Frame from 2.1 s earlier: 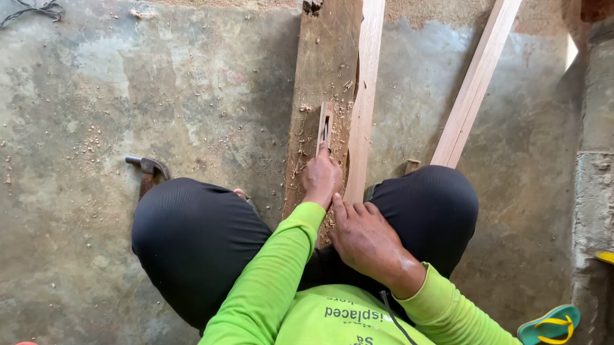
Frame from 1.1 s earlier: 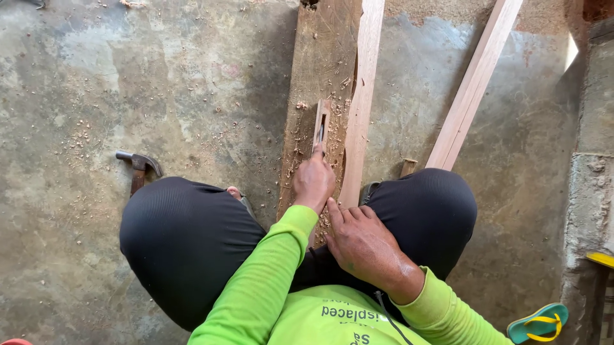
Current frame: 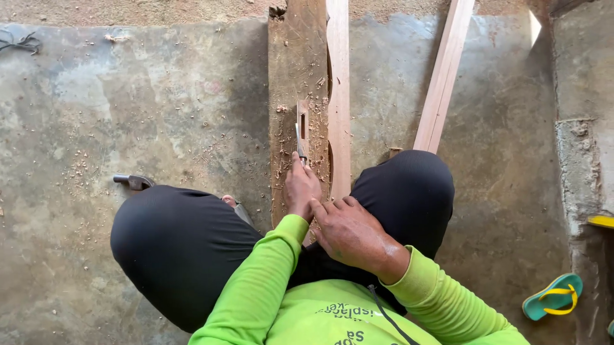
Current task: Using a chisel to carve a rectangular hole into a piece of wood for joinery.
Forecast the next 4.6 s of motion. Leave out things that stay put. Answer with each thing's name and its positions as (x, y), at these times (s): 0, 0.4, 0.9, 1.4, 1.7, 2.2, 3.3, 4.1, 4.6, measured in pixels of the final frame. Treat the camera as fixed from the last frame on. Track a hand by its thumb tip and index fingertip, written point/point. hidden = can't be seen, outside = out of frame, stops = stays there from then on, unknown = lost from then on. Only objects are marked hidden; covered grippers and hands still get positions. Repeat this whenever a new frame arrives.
red-handled chisel: (302, 156) (304, 154) (304, 154) (303, 144) (304, 156) (304, 151) (302, 141) (301, 134) (302, 146)
left hand: (307, 166)/(294, 150) (307, 163)/(296, 150) (306, 158)/(297, 149) (305, 147)/(299, 139) (305, 158)/(298, 151) (306, 156)/(297, 147) (308, 147)/(300, 137) stops
right hand: (315, 233)/(315, 201) (312, 231)/(315, 197) (311, 229)/(310, 191) stops

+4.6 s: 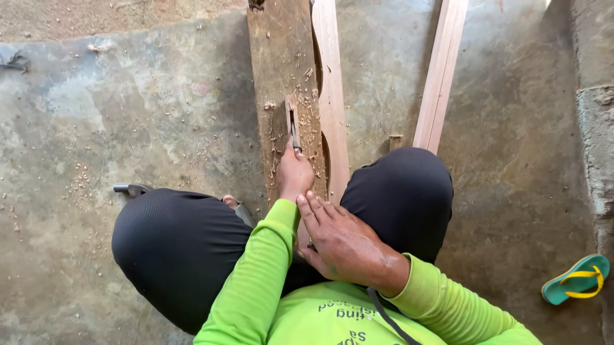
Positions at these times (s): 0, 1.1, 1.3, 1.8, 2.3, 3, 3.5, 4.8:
red-handled chisel: (296, 148) (295, 142) (295, 149) (296, 158) (298, 141) (300, 149) (297, 146) (280, 110)
left hand: (299, 149)/(293, 134) (295, 148)/(291, 141) (298, 159)/(288, 146) (297, 162)/(294, 157) (303, 149)/(293, 142) (304, 155)/(303, 154) (302, 153)/(288, 141) (283, 91)/(274, 88)
right hand: (303, 252)/(305, 197) (306, 258)/(304, 206) (307, 261)/(304, 211) (305, 263)/(301, 213) (302, 254)/(302, 203) (303, 256)/(298, 204) (305, 258)/(301, 206) (329, 98)/(325, 80)

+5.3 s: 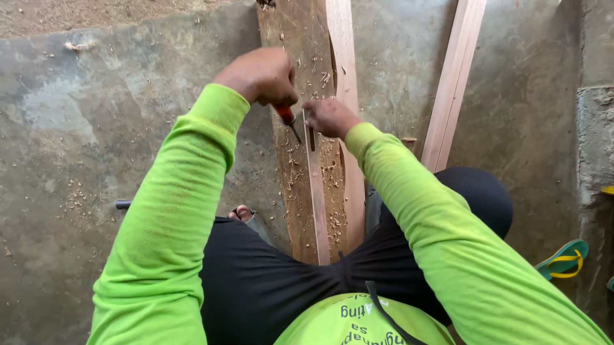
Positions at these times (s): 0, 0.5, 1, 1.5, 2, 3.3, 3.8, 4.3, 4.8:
red-handled chisel: (289, 119) (291, 136) (301, 123) (300, 124) (299, 123) (301, 127) stops
left hand: (290, 98)/(282, 101) (291, 122)/(280, 121) (313, 100)/(307, 103) (308, 97)/(303, 98) (305, 101)/(301, 99) (309, 109)/(305, 103) (309, 107)/(305, 101) (306, 117)/(307, 114) (306, 112)/(305, 105)
right hand: (306, 120)/(304, 107) (296, 121)/(303, 121) (319, 64)/(288, 88) (318, 61)/(277, 84) (317, 67)/(287, 87) (324, 77)/(293, 100) (322, 77)/(293, 103) (321, 85)/(290, 106) (323, 83)/(289, 95)

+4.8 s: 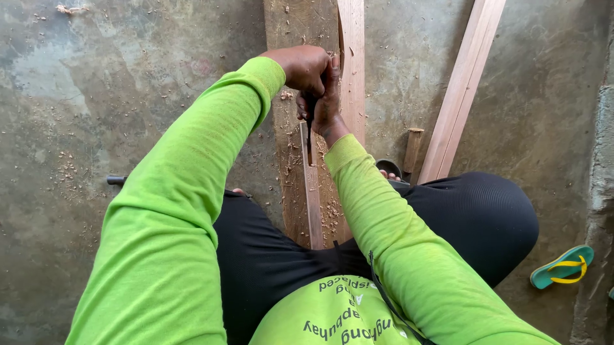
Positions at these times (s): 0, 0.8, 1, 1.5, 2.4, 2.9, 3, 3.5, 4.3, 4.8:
right hand: (339, 62)/(301, 73) (338, 68)/(299, 80) (341, 68)/(303, 76) (344, 65)/(309, 66) (355, 61)/(304, 78) (351, 66)/(312, 95) (350, 67)/(313, 97) (347, 69)/(314, 101) (348, 67)/(314, 104) (346, 73)/(311, 109)

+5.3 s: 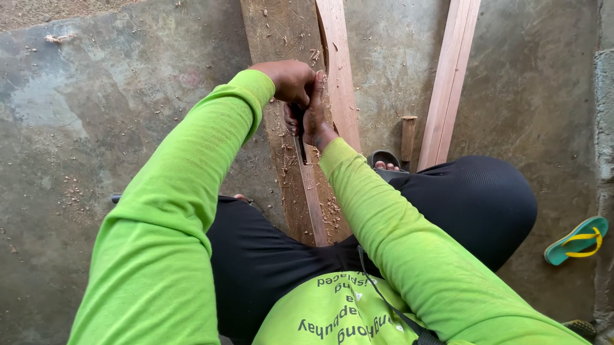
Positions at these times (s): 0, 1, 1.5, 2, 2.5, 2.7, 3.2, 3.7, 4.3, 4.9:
red-handled chisel: (299, 123) (298, 123) (300, 108) (297, 115) (299, 118) (299, 117) (300, 117) (299, 117) stops
left hand: (302, 104)/(307, 99) (299, 102)/(302, 95) (301, 83)/(299, 76) (304, 96)/(303, 88) (303, 97)/(303, 91) (305, 95)/(304, 88) (304, 97)/(303, 93) (300, 97)/(298, 95) (301, 90)/(304, 83) (302, 95)/(298, 89)
right hand: (322, 75)/(295, 114) (316, 70)/(296, 110) (312, 47)/(298, 95) (321, 62)/(297, 103) (324, 67)/(299, 106) (318, 62)/(299, 104) (321, 63)/(294, 100) (315, 69)/(293, 108) (313, 60)/(295, 102) (313, 67)/(294, 110)

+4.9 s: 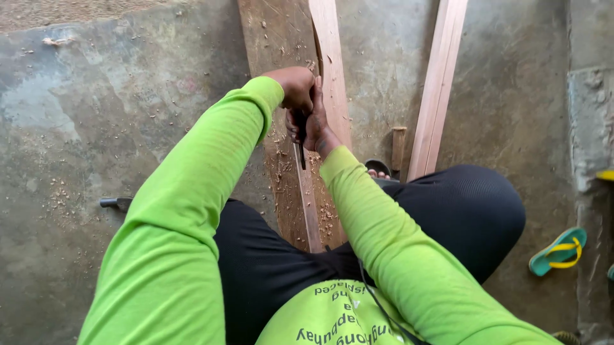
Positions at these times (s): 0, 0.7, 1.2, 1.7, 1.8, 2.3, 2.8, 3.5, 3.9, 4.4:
red-handled chisel: (300, 128) (304, 127) (303, 126) (305, 125) (305, 126) (304, 128) (305, 118) (304, 123) (308, 102) (281, 106)
left hand: (308, 107)/(304, 100) (310, 106)/(312, 97) (308, 109)/(313, 102) (311, 105)/(313, 95) (312, 106)/(316, 97) (311, 110)/(313, 102) (308, 96)/(310, 84) (309, 102)/(313, 93) (303, 74)/(304, 65) (287, 119)/(271, 117)
right hand: (320, 80)/(299, 121) (328, 79)/(305, 115) (327, 79)/(302, 116) (333, 78)/(307, 115) (336, 80)/(309, 114) (332, 86)/(303, 119) (326, 66)/(303, 107) (328, 76)/(305, 112) (318, 36)/(291, 81) (230, 60)/(270, 70)

